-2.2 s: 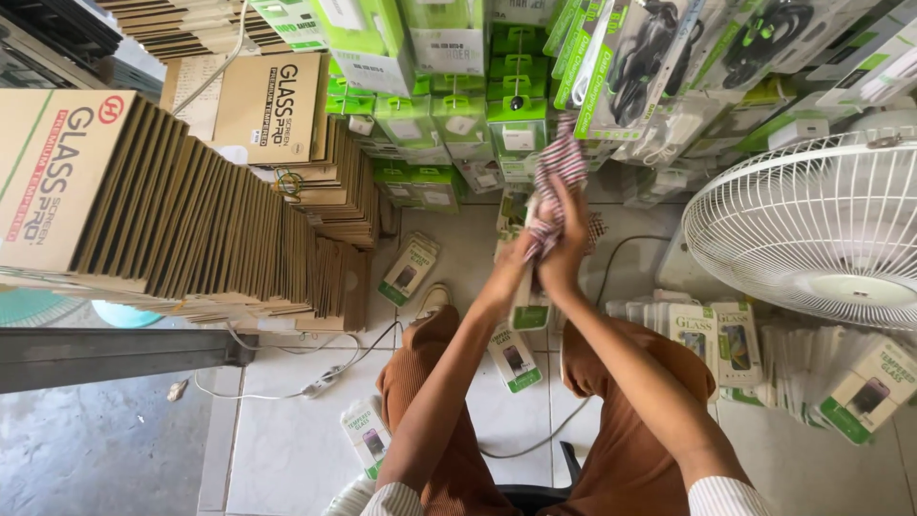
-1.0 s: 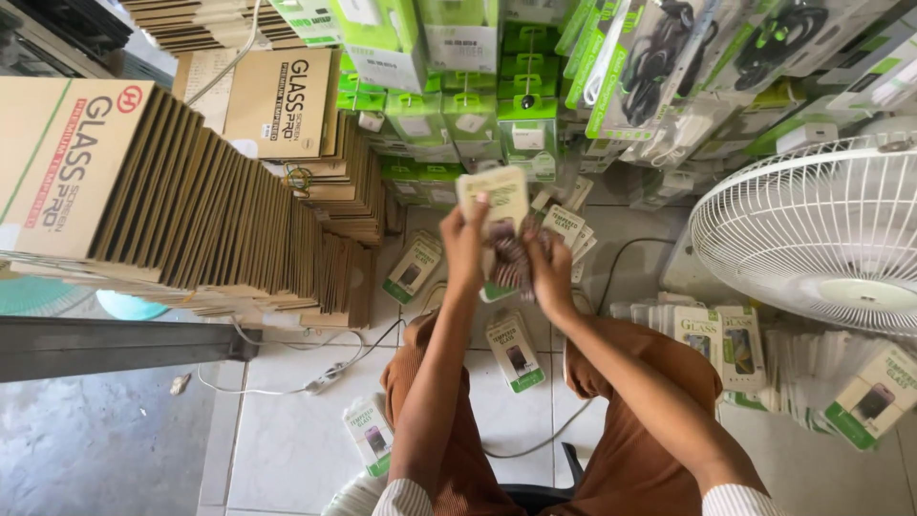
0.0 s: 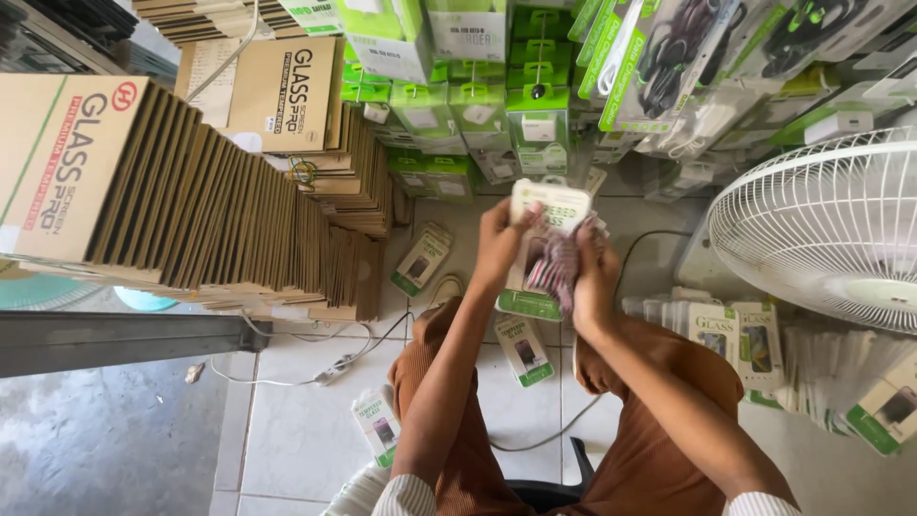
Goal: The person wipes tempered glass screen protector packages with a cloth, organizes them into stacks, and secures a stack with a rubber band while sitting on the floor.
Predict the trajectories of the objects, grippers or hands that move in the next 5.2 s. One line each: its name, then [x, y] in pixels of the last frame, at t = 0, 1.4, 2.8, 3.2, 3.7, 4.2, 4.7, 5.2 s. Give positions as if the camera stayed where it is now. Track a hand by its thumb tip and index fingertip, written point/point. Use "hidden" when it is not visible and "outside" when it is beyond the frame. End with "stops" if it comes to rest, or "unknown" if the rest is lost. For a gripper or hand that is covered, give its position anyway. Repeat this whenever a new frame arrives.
green and white tempered glass package: [542, 249] [534, 264] [490, 233] [525, 289] [535, 300] [521, 245] [507, 234] [531, 278]
red checkered cloth: [557, 267] [562, 202] [495, 259] [539, 211] [533, 239] [499, 273] [500, 280] [535, 244]
left hand: [542, 212]/[538, 207] [522, 209]/[542, 221] [474, 189]/[501, 183] [501, 211]/[533, 234] [511, 215]/[547, 223] [485, 187]/[527, 231] [468, 212]/[513, 198] [529, 198]/[548, 223]
right hand: [572, 225]/[561, 240] [555, 199]/[568, 191] [487, 264]/[484, 237] [528, 209]/[528, 195] [522, 230]/[523, 219] [496, 263]/[493, 254] [499, 261]/[495, 252] [519, 228]/[522, 218]

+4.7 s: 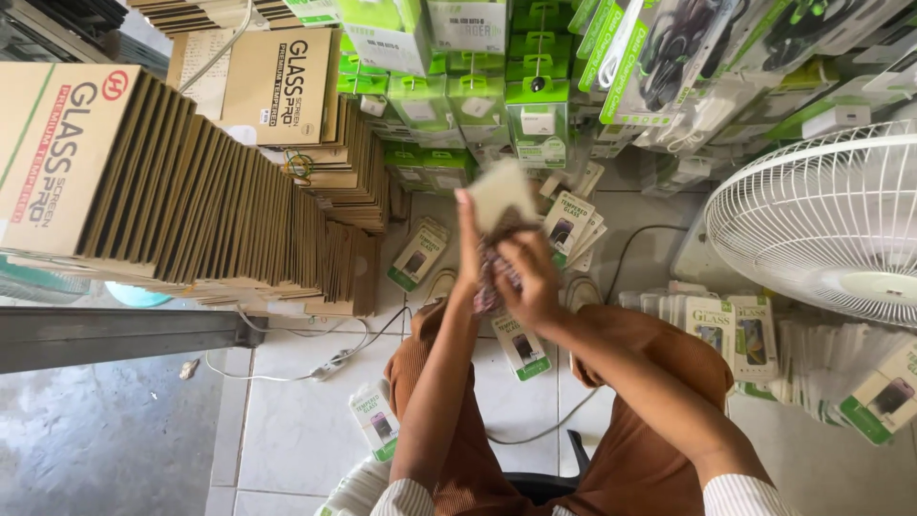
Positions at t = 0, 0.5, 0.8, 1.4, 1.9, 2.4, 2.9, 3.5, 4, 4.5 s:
green and white tempered glass package: [504, 221] [529, 266] [526, 252] [531, 259] [483, 223] [518, 222] [568, 258] [541, 269] [517, 238] [532, 264]
red checkered cloth: [497, 268] [533, 230] [523, 233] [546, 228] [518, 246] [557, 272] [576, 189] [558, 218] [519, 259] [549, 212]
left hand: [464, 199]/[510, 184] [528, 183]/[546, 209] [531, 189]/[539, 206] [540, 189]/[540, 205] [456, 185]/[467, 195] [527, 187]/[496, 190] [568, 230]/[576, 187] [540, 210]/[568, 218] [517, 206]/[548, 207] [525, 199]/[547, 211]
right hand: [496, 248]/[492, 239] [516, 214]/[519, 204] [524, 224]/[516, 205] [538, 228]/[542, 199] [508, 239]/[524, 222] [570, 212]/[561, 217] [578, 229]/[579, 195] [544, 213]/[557, 186] [512, 262]/[516, 230] [541, 217]/[555, 188]

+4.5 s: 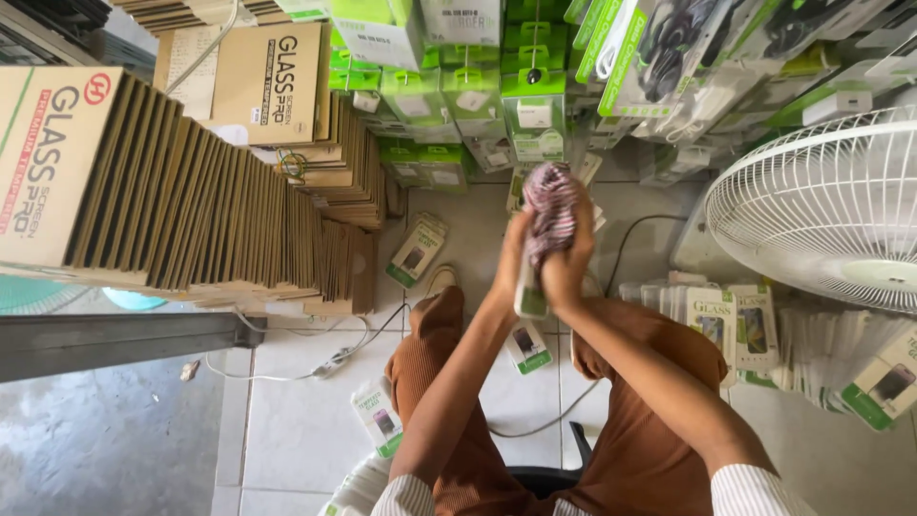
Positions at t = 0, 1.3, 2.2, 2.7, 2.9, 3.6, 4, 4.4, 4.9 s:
green and white tempered glass package: [534, 261] [531, 232] [520, 226] [514, 210] [503, 204] [535, 262] [531, 259] [529, 223] [533, 231]
red checkered cloth: [550, 208] [549, 196] [601, 201] [514, 228] [494, 245] [549, 185] [539, 189] [511, 243] [523, 217]
left hand: [526, 195]/[548, 207] [522, 198]/[543, 190] [503, 190]/[520, 205] [502, 190]/[531, 191] [498, 191]/[515, 179] [522, 218]/[528, 212] [541, 193]/[551, 186] [509, 196]/[531, 192] [523, 202]/[538, 208]
right hand: [542, 213]/[555, 184] [557, 198]/[587, 168] [587, 145]/[590, 133] [511, 224]/[517, 200] [496, 225]/[501, 206] [544, 195]/[554, 172] [549, 194]/[555, 171] [527, 239]/[524, 214] [522, 221]/[535, 205]

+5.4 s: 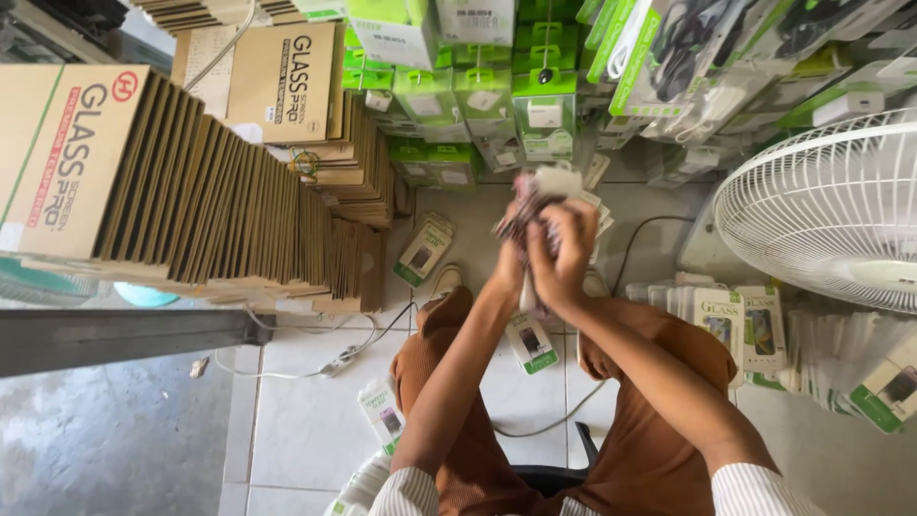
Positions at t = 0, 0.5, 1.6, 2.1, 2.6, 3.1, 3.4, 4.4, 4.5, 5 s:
green and white tempered glass package: [545, 234] [546, 220] [545, 236] [562, 237] [509, 199] [511, 206] [541, 249] [536, 250] [514, 218] [516, 223]
red checkered cloth: [526, 212] [542, 253] [563, 200] [592, 168] [547, 229] [548, 267] [589, 227] [576, 228] [550, 252] [553, 256]
left hand: [519, 191]/[543, 196] [565, 199]/[563, 182] [544, 206]/[552, 186] [576, 211]/[580, 192] [497, 178]/[499, 182] [502, 178]/[505, 188] [564, 212]/[553, 219] [543, 212]/[537, 218] [501, 187]/[504, 195] [503, 191]/[508, 204]
right hand: [532, 216]/[539, 209] [555, 235]/[549, 221] [556, 207]/[562, 201] [593, 172]/[596, 167] [540, 195]/[545, 185] [527, 211]/[532, 210] [590, 177]/[588, 177] [565, 191]/[565, 192] [529, 216]/[531, 220] [525, 214]/[532, 226]

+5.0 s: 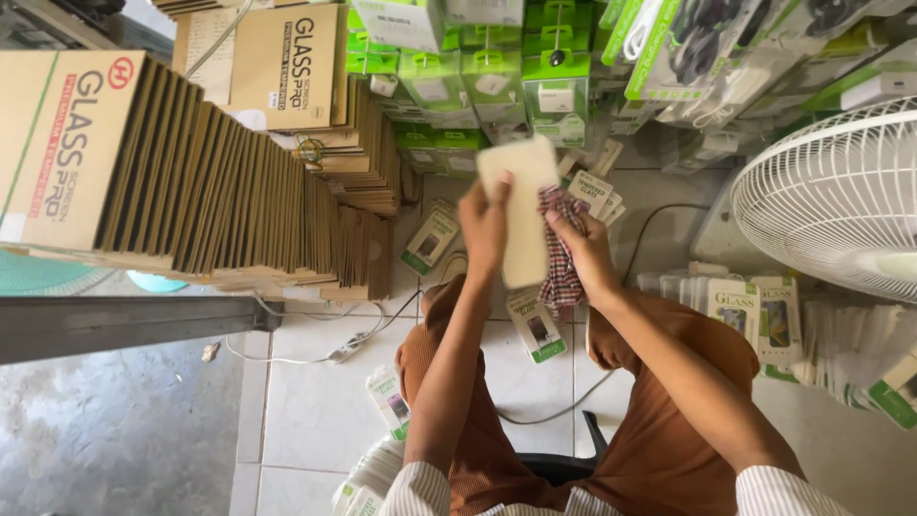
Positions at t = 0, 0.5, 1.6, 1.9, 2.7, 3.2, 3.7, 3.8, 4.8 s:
green and white tempered glass package: [524, 212] [536, 218] [501, 182] [508, 188] [545, 193] [538, 193] [513, 198] [476, 185] [529, 190]
red checkered cloth: [562, 247] [572, 241] [534, 281] [541, 275] [621, 225] [577, 221] [553, 247] [525, 292] [534, 233]
left hand: [512, 180]/[517, 193] [541, 185]/[524, 192] [466, 163]/[468, 179] [481, 168]/[479, 187] [494, 179]/[434, 170] [541, 184]/[534, 205] [515, 186]/[506, 207] [489, 172]/[482, 192] [514, 175]/[527, 161]
right hand: [534, 204]/[541, 216] [541, 190]/[551, 205] [521, 223]/[532, 245] [551, 224]/[553, 244] [577, 212]/[592, 207] [543, 186]/[554, 193] [524, 212]/[527, 212] [489, 262]/[494, 240] [518, 242]/[532, 212]

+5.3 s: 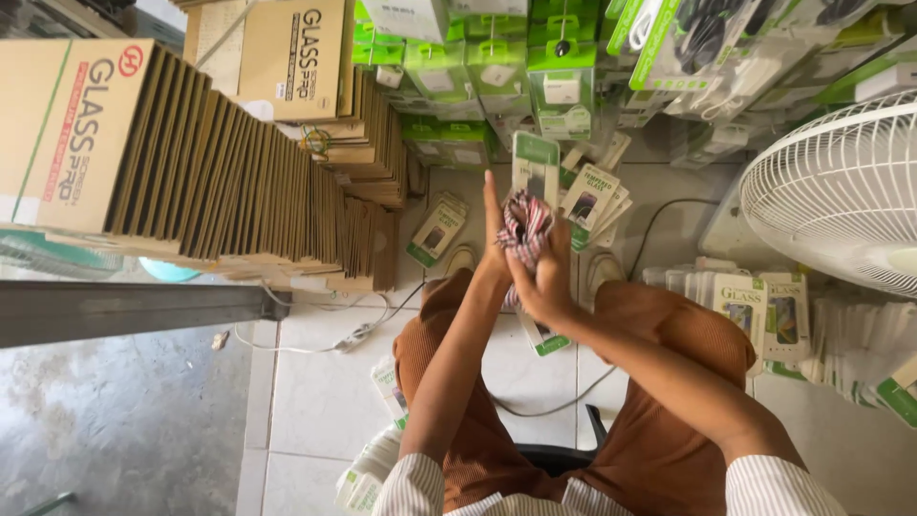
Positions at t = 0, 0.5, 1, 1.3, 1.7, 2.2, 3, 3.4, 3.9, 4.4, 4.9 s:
green and white tempered glass package: [533, 205] [569, 250] [569, 399] [571, 446] [485, 509] outside [518, 498] [527, 468] [526, 458] stops
red checkered cloth: [524, 232] [609, 177] [635, 371] [646, 411] [592, 486] [572, 406] [592, 451] [594, 442] [589, 448] [602, 439] [598, 446]
left hand: [502, 178]/[535, 191] [577, 219]/[568, 219] [575, 371]/[569, 341] [572, 432]/[560, 388] [466, 473]/[489, 470] outside [450, 483]/[455, 475] [463, 452]/[444, 427] [482, 451]/[456, 417] [484, 451]/[462, 419] [482, 453]/[463, 421]
right hand: [508, 243]/[523, 208] [598, 163]/[622, 138] [682, 335]/[660, 324] [636, 390]/[625, 376] [583, 444]/[579, 424] [560, 452]/[559, 426] [572, 468]/[575, 442] [576, 459]/[575, 433] [580, 484]/[576, 459] [585, 458]/[579, 416] [581, 464]/[572, 423]

